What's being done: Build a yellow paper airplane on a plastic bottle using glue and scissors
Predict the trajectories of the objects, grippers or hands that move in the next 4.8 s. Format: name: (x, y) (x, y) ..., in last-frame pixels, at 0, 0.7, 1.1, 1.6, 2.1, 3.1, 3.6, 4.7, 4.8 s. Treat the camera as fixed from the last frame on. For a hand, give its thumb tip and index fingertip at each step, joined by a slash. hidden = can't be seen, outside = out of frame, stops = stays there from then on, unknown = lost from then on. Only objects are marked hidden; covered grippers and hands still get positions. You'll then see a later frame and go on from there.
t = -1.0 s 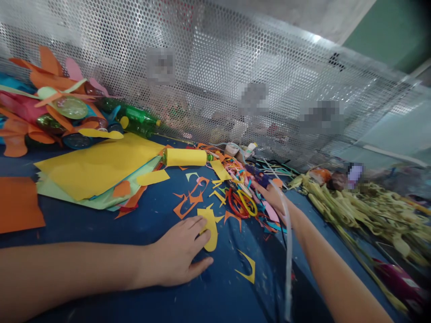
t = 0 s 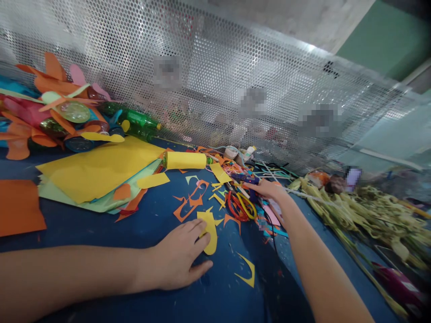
thin yellow paper strip: hidden hidden hidden hidden (222, 192) (206, 215) stops
left hand: (211, 265)/(212, 237) (211, 264)/(211, 240) (208, 239)/(210, 235) (207, 236)/(209, 226) (211, 267)/(217, 244) (211, 265)/(215, 245) (211, 263)/(216, 244) (211, 260)/(219, 243) (212, 257)/(219, 242)
right hand: (244, 183)/(252, 185) (217, 212)/(211, 204) (213, 221)/(209, 211) (232, 198)/(230, 197) (227, 197)/(226, 197) (212, 217)/(211, 216) (211, 218)/(212, 217) (214, 216)/(211, 216) (216, 213)/(212, 212)

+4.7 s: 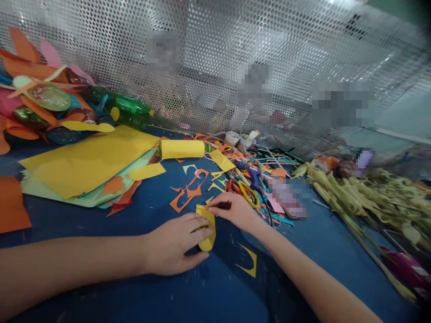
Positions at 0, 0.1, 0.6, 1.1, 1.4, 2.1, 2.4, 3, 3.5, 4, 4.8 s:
rounded yellow paper wing: (207, 228) (207, 228) (205, 229) (200, 227) (198, 221) (201, 221) (201, 221) (200, 218) stops
thin yellow paper strip: (203, 207) (205, 207) (204, 209) (203, 209) (205, 202) (205, 202) (205, 203) (205, 198) stops
left hand: (208, 255)/(216, 236) (208, 252)/(216, 235) (203, 209)/(205, 204) (201, 207)/(203, 209) (199, 201)/(203, 199) stops
right hand: (211, 207)/(208, 207) (214, 204)/(210, 203) (215, 208)/(209, 205) (211, 211)/(210, 209) (210, 208)/(209, 203) (210, 206)/(211, 203) (210, 206)/(211, 204) (212, 202)/(209, 200) (215, 201)/(210, 200) (218, 197)/(214, 197) (214, 200)/(208, 198)

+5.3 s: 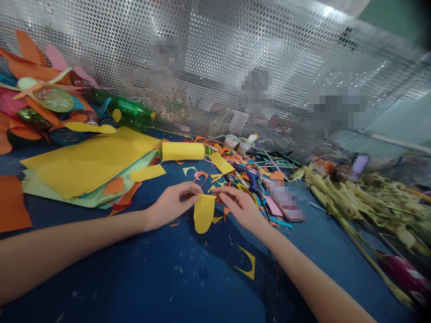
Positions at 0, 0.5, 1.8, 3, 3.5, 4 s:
rounded yellow paper wing: (204, 214) (203, 217) (201, 214) (203, 216) (187, 185) (184, 185)
thin yellow paper strip: (207, 196) (206, 199) (207, 196) (205, 198) (188, 173) (183, 174)
left hand: (199, 197)/(202, 196) (200, 200)/(205, 200) (199, 196)/(202, 195) (200, 197)/(203, 198) (182, 174)/(186, 172) unknown
right hand: (221, 196)/(211, 193) (216, 202)/(210, 201) (218, 197)/(211, 196) (217, 201)/(212, 198) (231, 188)/(224, 184) (225, 182)/(216, 180)

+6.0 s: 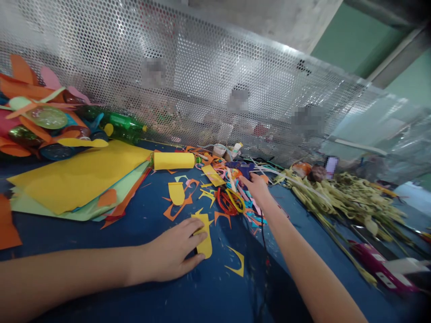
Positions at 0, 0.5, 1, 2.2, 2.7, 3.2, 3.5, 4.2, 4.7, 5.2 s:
blue hot glue gun: hidden (244, 167) (244, 170) (247, 170) (249, 172) (260, 170) (264, 172) (234, 179) (213, 208) (204, 210)
rounded yellow paper wing: (203, 235) (203, 235) (203, 235) (203, 235) (203, 235) (203, 235) (203, 235) (203, 235) (193, 239) (193, 240)
left hand: (203, 257)/(210, 238) (202, 257)/(210, 237) (204, 258)/(210, 234) (240, 179)/(241, 175) (224, 162)/(222, 158) (226, 167)/(225, 164) (223, 169)/(226, 162) (205, 291)/(210, 242) (196, 286)/(199, 245) (196, 282)/(199, 241)

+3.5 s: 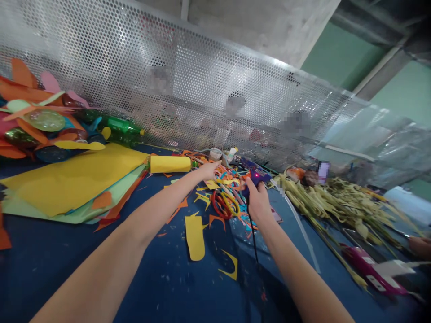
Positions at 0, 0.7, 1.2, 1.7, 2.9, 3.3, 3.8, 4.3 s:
blue hot glue gun: (256, 176) (229, 182) (209, 211) (201, 214) (199, 215) (200, 215) (208, 214) (211, 214)
rounded yellow paper wing: (195, 238) (195, 238) (187, 241) stops
left hand: (219, 173)/(221, 166) (197, 293)/(203, 245) (188, 289)/(192, 248) (188, 286)/(193, 244) stops
right hand: (246, 179)/(248, 181) (222, 191)/(224, 194) (210, 223)/(217, 232) (201, 224)/(195, 223) (200, 224)/(192, 217) (201, 223)/(198, 223) (206, 223)/(210, 228) (211, 222)/(210, 222)

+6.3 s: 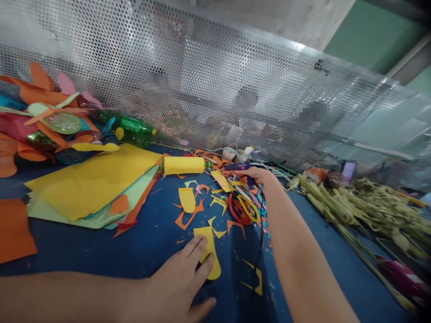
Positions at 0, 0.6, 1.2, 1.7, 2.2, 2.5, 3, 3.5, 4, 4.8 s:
blue hot glue gun: (237, 166) (231, 167) (234, 174) stops
thin yellow paper strip: hidden hidden hidden hidden hidden (226, 196) (211, 218) (208, 226) (202, 228) (202, 228)
left hand: (212, 306)/(215, 260) (209, 304)/(215, 260) (214, 305)/(216, 260) (211, 274)/(215, 246) (203, 231)/(207, 230) (215, 307)/(220, 275) (215, 305)/(218, 272) (215, 302)/(218, 270) (215, 300)/(214, 264) (213, 299)/(211, 266)

